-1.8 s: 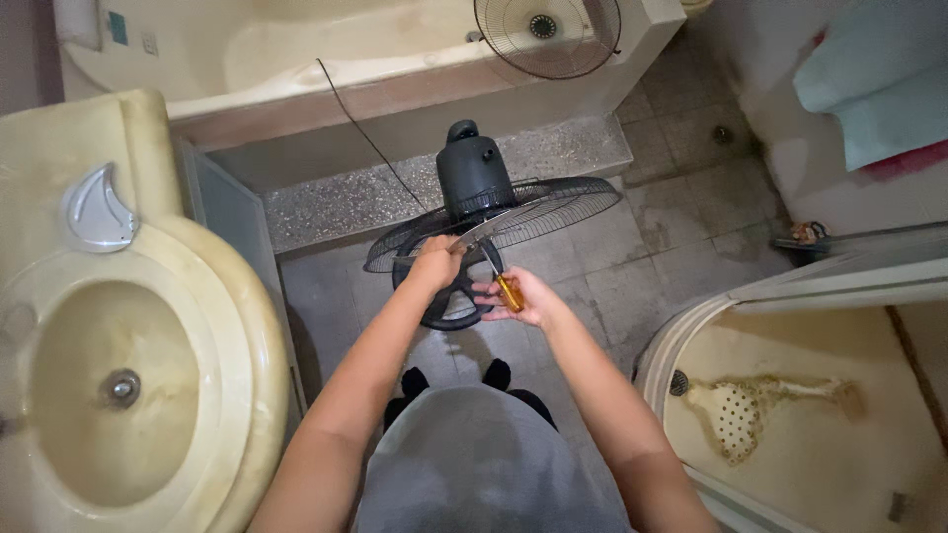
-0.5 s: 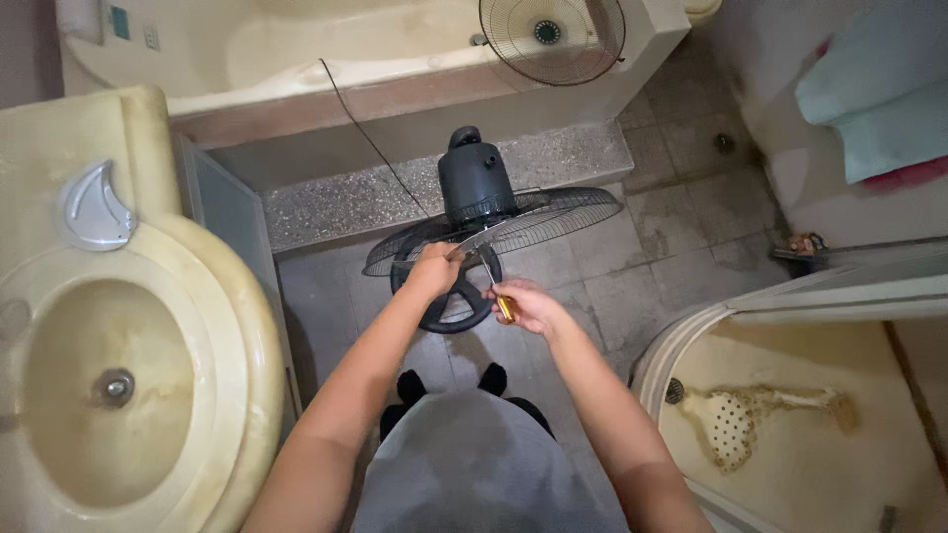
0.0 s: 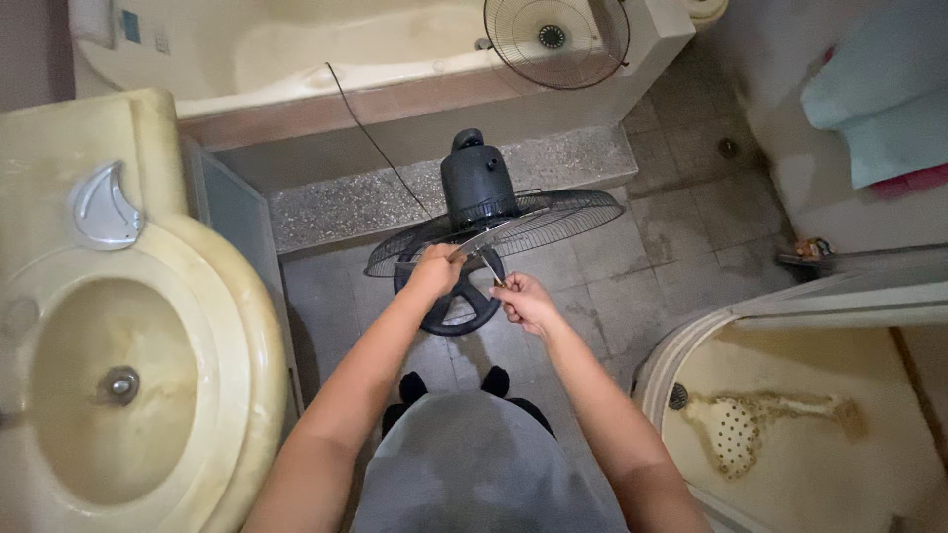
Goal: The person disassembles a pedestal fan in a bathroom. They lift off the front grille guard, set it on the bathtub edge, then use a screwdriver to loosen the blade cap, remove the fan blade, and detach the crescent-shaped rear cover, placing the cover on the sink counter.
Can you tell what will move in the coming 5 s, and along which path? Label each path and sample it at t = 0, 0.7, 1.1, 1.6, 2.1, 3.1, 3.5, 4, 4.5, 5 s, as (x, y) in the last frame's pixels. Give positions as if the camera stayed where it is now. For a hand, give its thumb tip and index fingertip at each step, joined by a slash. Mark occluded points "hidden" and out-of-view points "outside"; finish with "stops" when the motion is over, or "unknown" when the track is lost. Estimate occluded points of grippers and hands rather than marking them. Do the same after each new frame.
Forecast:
yellow-handled screwdriver: (501, 287) (497, 300) (491, 286) (486, 284) (495, 273) (445, 293) (355, 389) outside outside outside
metal fan blade: (481, 237) (479, 233) (473, 231) (469, 232) (458, 236) (405, 280) stops
small metal screw: hidden hidden hidden hidden hidden (422, 314) (345, 395) outside outside outside
left hand: (466, 254)/(468, 253) (466, 248)/(471, 239) (473, 237)/(471, 229) (470, 240)/(464, 228) (462, 245)/(459, 238) (418, 315)/(399, 297) (353, 395)/(332, 378) outside outside outside
right hand: (487, 285)/(502, 287) (483, 280)/(481, 289) (477, 281)/(483, 287) (475, 286)/(487, 287) (477, 273)/(479, 274) (447, 298)/(435, 295) (346, 400)/(337, 398) outside outside outside

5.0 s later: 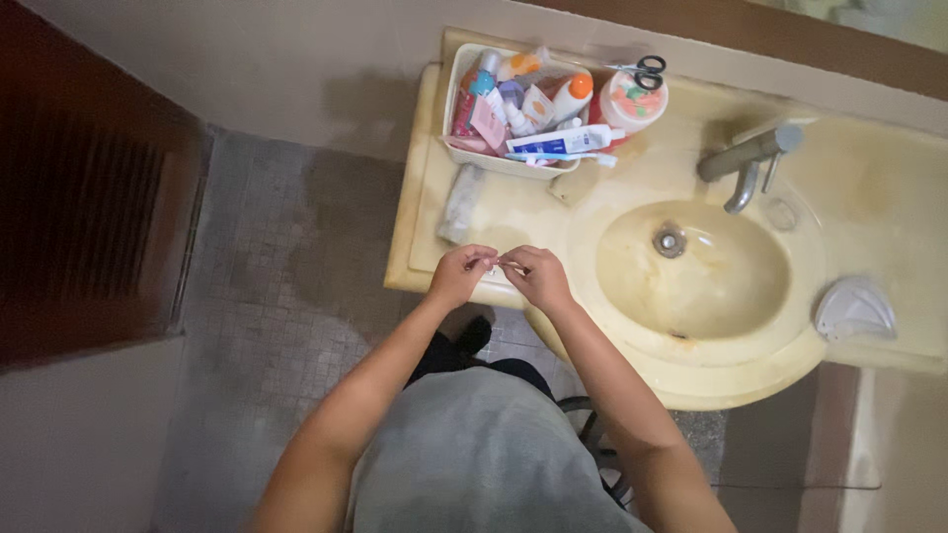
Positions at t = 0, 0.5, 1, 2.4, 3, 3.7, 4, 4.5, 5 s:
yellow-handled screwdriver: (514, 268) (498, 264) (495, 266) outside outside outside outside stops
left hand: (490, 260)/(496, 252) (476, 271)/(488, 262) (468, 274)/(479, 269) (572, 483)/(583, 488) outside outside outside outside outside
right hand: (505, 266)/(503, 261) (492, 266)/(493, 261) (489, 268)/(492, 268) outside/(627, 527) outside outside outside outside outside

